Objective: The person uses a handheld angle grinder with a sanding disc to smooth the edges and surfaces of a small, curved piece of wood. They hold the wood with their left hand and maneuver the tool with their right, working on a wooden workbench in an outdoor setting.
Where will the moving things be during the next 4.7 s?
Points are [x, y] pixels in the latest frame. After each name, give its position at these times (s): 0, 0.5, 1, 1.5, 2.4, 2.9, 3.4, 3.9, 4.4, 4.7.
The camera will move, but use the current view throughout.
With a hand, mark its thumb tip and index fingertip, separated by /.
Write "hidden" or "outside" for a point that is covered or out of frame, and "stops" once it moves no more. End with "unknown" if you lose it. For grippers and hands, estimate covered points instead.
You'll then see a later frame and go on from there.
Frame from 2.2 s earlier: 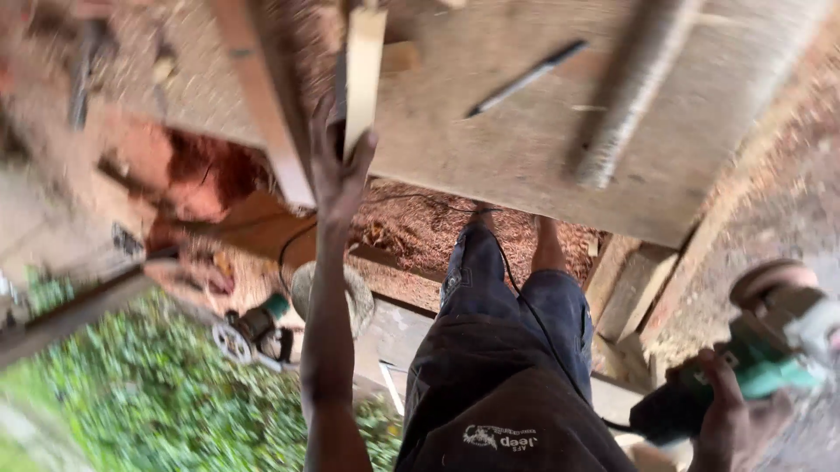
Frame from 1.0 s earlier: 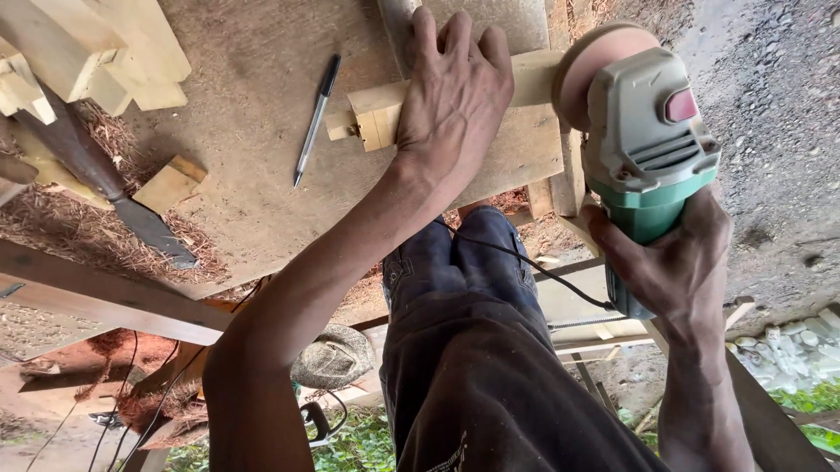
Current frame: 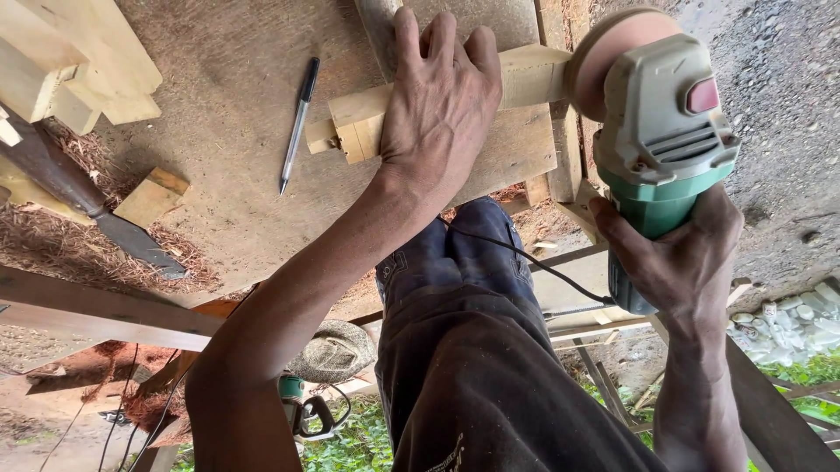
green and grey angle grinder: [659, 155] [654, 156] [647, 160] [619, 161] [628, 157] [646, 151] [623, 162] [619, 161] [645, 155] [675, 149]
right hand: [594, 198]/[638, 171] [595, 202]/[635, 176] [591, 206]/[643, 178] [574, 209]/[641, 161] [586, 208]/[637, 168] [596, 202]/[648, 172] [581, 209]/[646, 171] [576, 207]/[640, 165] [594, 198]/[640, 179] [614, 193]/[651, 164]

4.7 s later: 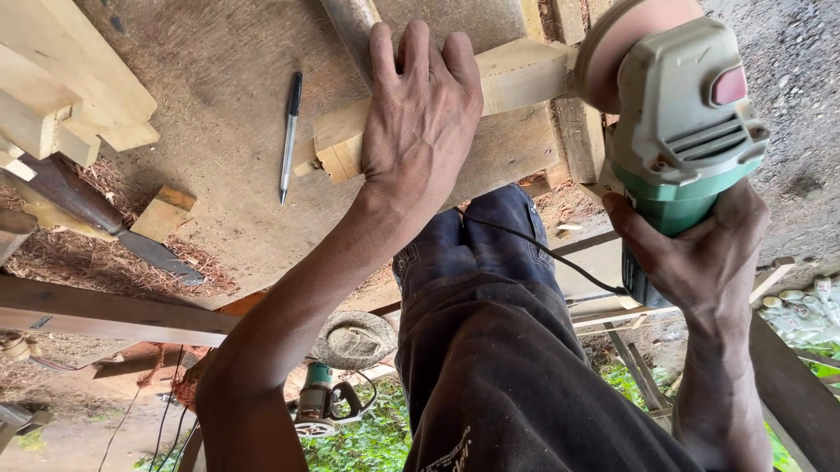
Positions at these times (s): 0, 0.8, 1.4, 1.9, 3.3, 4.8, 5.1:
green and grey angle grinder: [676, 144] [711, 208] [674, 213] [690, 221] [611, 188] [674, 241] [676, 236]
curved pale wood piece: [440, 105] [443, 108] [471, 131] [426, 110] [424, 124] [460, 37] [440, 28]
left hand: [441, 58]/[444, 70] [343, 175]/[290, 97] [412, 218]/[387, 185] [356, 183]/[326, 154] [344, 160]/[322, 119] outside outside
right hand: [610, 194]/[652, 160] [659, 228]/[697, 217] [629, 242]/[654, 227] [647, 244]/[663, 232] [550, 241]/[599, 207] [625, 262]/[644, 251] [624, 258]/[646, 249]

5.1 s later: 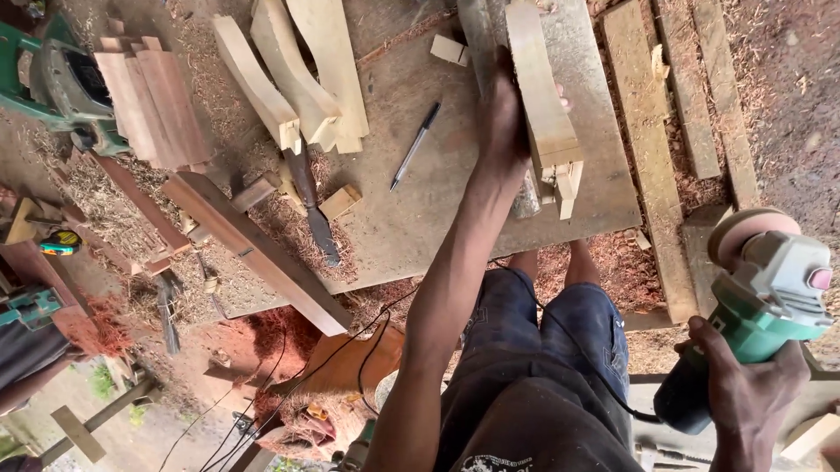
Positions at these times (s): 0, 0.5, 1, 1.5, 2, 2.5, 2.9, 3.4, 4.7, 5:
green and grey angle grinder: [755, 308] [734, 279] [632, 237] [586, 233] [595, 226] [613, 225] [629, 224] [589, 228] [671, 218] [612, 217]
curved pale wood piece: [541, 94] [521, 155] [506, 160] [493, 163] [494, 162] [494, 161] [493, 159] [485, 161] [503, 157] [508, 158]
left hand: [494, 45]/[540, 68] [462, 161]/[430, 159] [460, 176]/[444, 168] stops
right hand: [693, 319]/[724, 321] [670, 299]/[716, 289] [587, 270]/[626, 253] [552, 270]/[595, 248] [559, 264]/[610, 238] [574, 259]/[630, 218] [580, 262]/[622, 250] [553, 266]/[594, 254] [617, 256]/[677, 229] [584, 258]/[649, 204]

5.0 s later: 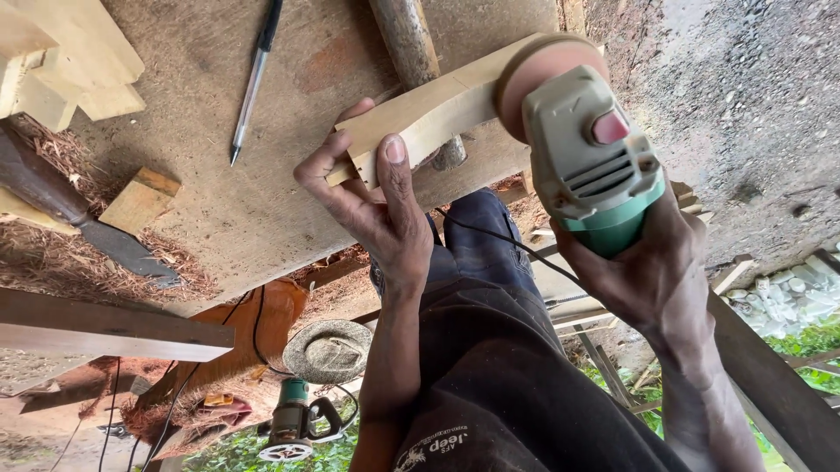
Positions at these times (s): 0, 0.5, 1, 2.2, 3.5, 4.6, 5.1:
green and grey angle grinder: [591, 164] [699, 147] [630, 160] [631, 149] [664, 144] [627, 159] [553, 182]
curved pale wood piece: [459, 102] [488, 96] [490, 92] [477, 91] [495, 82] [455, 99] [441, 106]
left hand: [387, 145]/[347, 138] [395, 144]/[354, 139] [401, 141]/[359, 135] [398, 139]/[357, 134] [410, 132]/[364, 129] [395, 141]/[349, 136] [395, 143]/[343, 138]
right hand: [560, 223]/[638, 142] [631, 205]/[671, 179] [596, 217]/[657, 171] [594, 204]/[664, 150] [619, 200]/[673, 169] [575, 223]/[611, 184] [520, 236]/[571, 208]

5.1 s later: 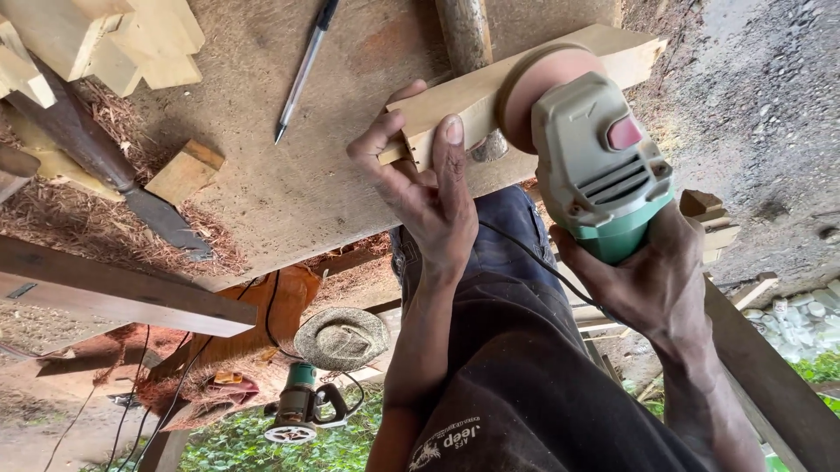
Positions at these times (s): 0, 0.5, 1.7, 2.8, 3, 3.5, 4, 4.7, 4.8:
green and grey angle grinder: [600, 177] [644, 161] [623, 157] [685, 156] [652, 153] [736, 148] [728, 144] [720, 162] [692, 166]
curved pale wood piece: [501, 92] [514, 85] [503, 88] [531, 77] [537, 83] [564, 79] [573, 80] [554, 82] [547, 82]
left hand: [449, 127]/[400, 118] [451, 127]/[405, 117] [449, 128]/[403, 119] [459, 124]/[416, 119] [468, 125]/[425, 117] [478, 126]/[434, 122] [487, 125]/[439, 118] [474, 128]/[430, 119] [467, 130]/[424, 121]
right hand: [562, 230]/[615, 205] [594, 209]/[658, 169] [577, 212]/[635, 174] [632, 207]/[701, 172] [627, 218]/[686, 160] [673, 207]/[732, 181] [675, 205]/[743, 170] [663, 208]/[734, 173] [640, 213]/[713, 166]

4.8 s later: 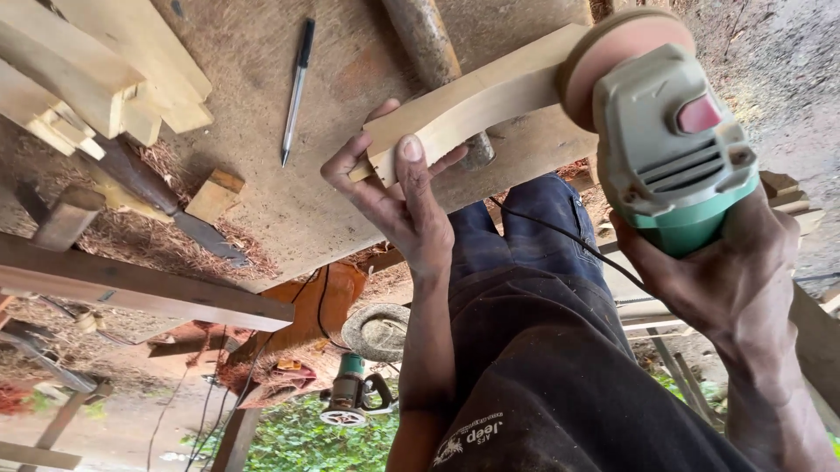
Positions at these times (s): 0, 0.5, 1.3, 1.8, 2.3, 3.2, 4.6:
green and grey angle grinder: [669, 160] [663, 158] [698, 148] [649, 150] [649, 157] [705, 137] [711, 135]
curved pale wood piece: [483, 94] [465, 96] [468, 96] [462, 101] [453, 104] [475, 97] [510, 87]
left hand: [409, 148]/[369, 143] [401, 146]/[360, 142] [402, 145]/[362, 142] [402, 144]/[359, 140] [405, 144]/[357, 140] [405, 145]/[364, 141] [424, 145]/[388, 143]
right hand: [616, 213]/[694, 159] [615, 212]/[693, 161] [633, 205]/[701, 170] [602, 206]/[691, 136] [591, 218]/[656, 172] [630, 189]/[704, 167] [658, 201]/[717, 177]

